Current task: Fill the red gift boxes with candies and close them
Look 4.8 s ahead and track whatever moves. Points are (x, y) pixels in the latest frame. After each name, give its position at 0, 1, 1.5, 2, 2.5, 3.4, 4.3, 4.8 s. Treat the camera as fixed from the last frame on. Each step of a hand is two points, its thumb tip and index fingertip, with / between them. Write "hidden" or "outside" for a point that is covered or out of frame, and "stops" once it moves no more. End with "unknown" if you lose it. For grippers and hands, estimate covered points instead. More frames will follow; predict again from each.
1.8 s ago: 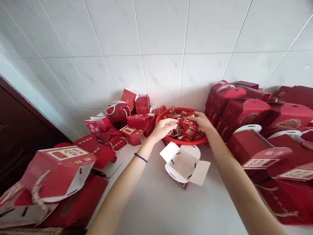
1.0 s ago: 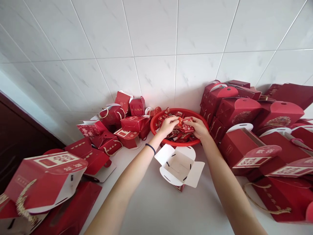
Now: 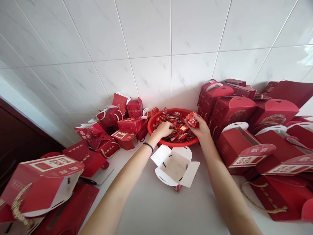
red gift box with rope handle: (175, 169) (174, 173) (174, 173) (176, 171) (177, 173) (176, 182) (183, 182) (185, 181)
handful of red wrapped candies: (192, 120) (175, 153) (175, 167) (171, 177) (171, 177) hidden hidden hidden
left hand: (173, 130)/(173, 130) (161, 163)/(163, 157) (161, 166)/(164, 155) (162, 172)/(165, 156) (163, 182)/(167, 152) (174, 176)/(176, 168) (181, 169)/(188, 160) (157, 169)/(164, 165)
right hand: (191, 113)/(192, 114) (169, 155)/(168, 155) (172, 154)/(169, 153) (192, 163)/(191, 154) (181, 168)/(182, 161) (187, 174)/(181, 164) (181, 178)/(180, 163) (184, 182)/(181, 162)

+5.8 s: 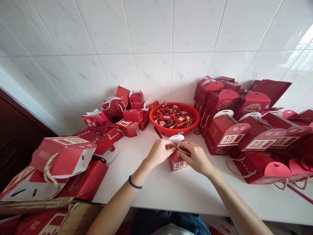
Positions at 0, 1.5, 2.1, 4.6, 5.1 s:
red gift box with rope handle: (179, 157) (183, 160) (182, 161) (274, 104) (274, 103)
left hand: (174, 147)/(177, 147) (176, 163)/(183, 148) (176, 145)/(179, 135) (175, 154)/(175, 153) (169, 151)/(170, 151)
right hand: (178, 151)/(179, 154) (191, 139)/(189, 143) (183, 143)/(186, 153) (279, 83)/(280, 92) unknown

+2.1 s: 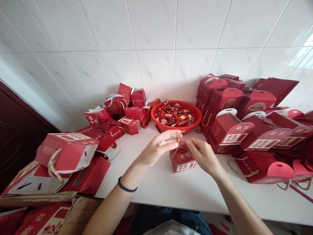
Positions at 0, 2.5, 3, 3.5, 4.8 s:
red gift box with rope handle: (183, 159) (278, 103) (279, 103) stops
red gift box with printed front: (130, 125) (130, 125) (130, 125) (130, 125) (170, 155)
left hand: (178, 142)/(181, 133) (177, 152)/(177, 151) (171, 148)/(171, 148) (140, 127)/(141, 121) (154, 138)/(160, 140)
right hand: (185, 141)/(188, 151) (286, 81)/(287, 90) unknown

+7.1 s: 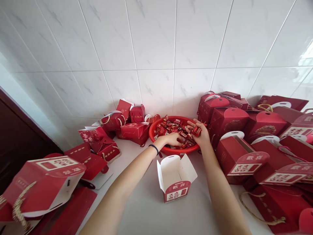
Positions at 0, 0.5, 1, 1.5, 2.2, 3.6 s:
red gift box with printed front: (175, 180) (175, 180) (175, 180) (175, 180) (172, 174) (168, 180)
handful of red candy packets: (195, 130) (197, 130) (198, 128) (191, 131) (178, 146) hidden
few small red wrapped candies: hidden hidden (181, 130) (170, 159) hidden hidden
left hand: (180, 146)/(181, 147) (180, 126)/(180, 129) (183, 134)/(182, 133) (174, 167)/(174, 160) (162, 159)/(169, 153) (170, 162)/(173, 151)
right hand: (195, 124)/(195, 120) (193, 125)/(196, 120) (195, 124)/(196, 119) (187, 130)/(182, 123) (169, 147)/(173, 143) (176, 185)/(174, 174)

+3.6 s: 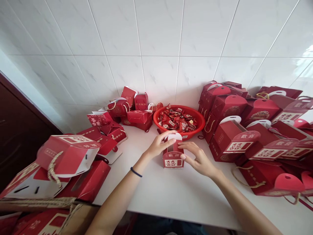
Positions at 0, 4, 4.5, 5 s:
red gift box with printed front: (173, 154) (312, 115) stops
red gift box with long twine handle: (67, 156) (67, 156) (71, 150) (108, 141)
left hand: (175, 140)/(177, 133) (115, 131)/(110, 123) (98, 152)/(61, 145) (88, 141)/(79, 129)

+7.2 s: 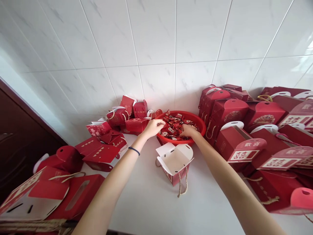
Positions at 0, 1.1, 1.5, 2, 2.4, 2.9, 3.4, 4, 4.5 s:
small red wrapped candies: hidden hidden hidden hidden hidden hidden hidden (182, 121) (168, 141)
left hand: (162, 126)/(166, 125) (171, 122)/(171, 124) (184, 121)/(186, 121) (189, 127)/(197, 126) (185, 127)/(184, 126) (179, 120)/(179, 120) (187, 129)/(191, 126) (187, 123)/(186, 123) (177, 145)/(178, 141)
right hand: (180, 135)/(182, 131) (197, 116)/(201, 116) (199, 116)/(202, 115) (199, 116)/(201, 115) (199, 117)/(201, 116) (198, 117)/(200, 116) (198, 117)/(201, 116) (198, 117)/(200, 115) (194, 116)/(196, 115)

